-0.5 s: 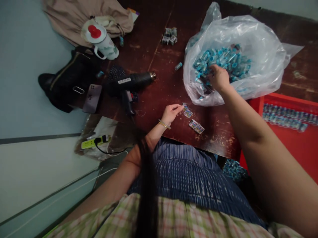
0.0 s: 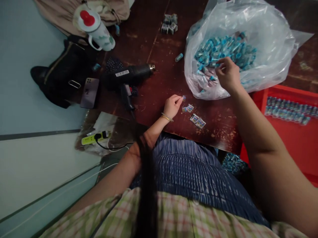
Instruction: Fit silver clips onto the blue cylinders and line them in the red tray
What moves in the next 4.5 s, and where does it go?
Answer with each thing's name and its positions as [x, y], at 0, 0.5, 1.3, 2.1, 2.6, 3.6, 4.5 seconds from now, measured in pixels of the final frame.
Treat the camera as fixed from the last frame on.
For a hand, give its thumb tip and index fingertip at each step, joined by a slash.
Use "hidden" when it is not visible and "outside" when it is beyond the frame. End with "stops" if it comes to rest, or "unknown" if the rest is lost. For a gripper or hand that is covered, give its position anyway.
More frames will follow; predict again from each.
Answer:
small blue-capped cylinder: [219, 65] [197, 95] [199, 111] [208, 110] [218, 107] hidden hidden
silver printed sleeve clip: [184, 98] [191, 102] [196, 112] [203, 111] [213, 109] hidden hidden
left hand: [183, 99]/[184, 104] [190, 104]/[189, 105] [202, 109]/[200, 113] [211, 108]/[209, 112] [212, 102]/[212, 106] [181, 104]/[184, 105] [192, 107]/[188, 109]
right hand: [212, 70]/[213, 66] [197, 92]/[202, 92] [197, 111]/[198, 113] [205, 114]/[207, 112] [215, 111]/[217, 101] [229, 102]/[226, 99] [187, 105]/[188, 108]

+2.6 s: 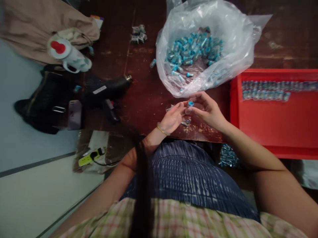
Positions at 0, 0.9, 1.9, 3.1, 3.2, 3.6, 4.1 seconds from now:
small blue-capped cylinder: hidden hidden hidden [172, 98] [172, 101] [173, 108] [179, 115]
silver printed sleeve clip: [172, 109] [172, 109] [169, 107] [173, 107] [173, 108] [176, 113] [179, 116]
left hand: [185, 100]/[188, 104] [163, 107]/[166, 107] [171, 108]/[168, 111] [173, 110]/[171, 111] [173, 110]/[171, 112] [177, 113]/[175, 114] [181, 114]/[180, 118]
right hand: [187, 108]/[188, 98] [204, 96]/[202, 94] [164, 107]/[167, 110] [170, 97]/[174, 94] [171, 97]/[175, 94] [173, 106]/[176, 102] [176, 121]/[179, 117]

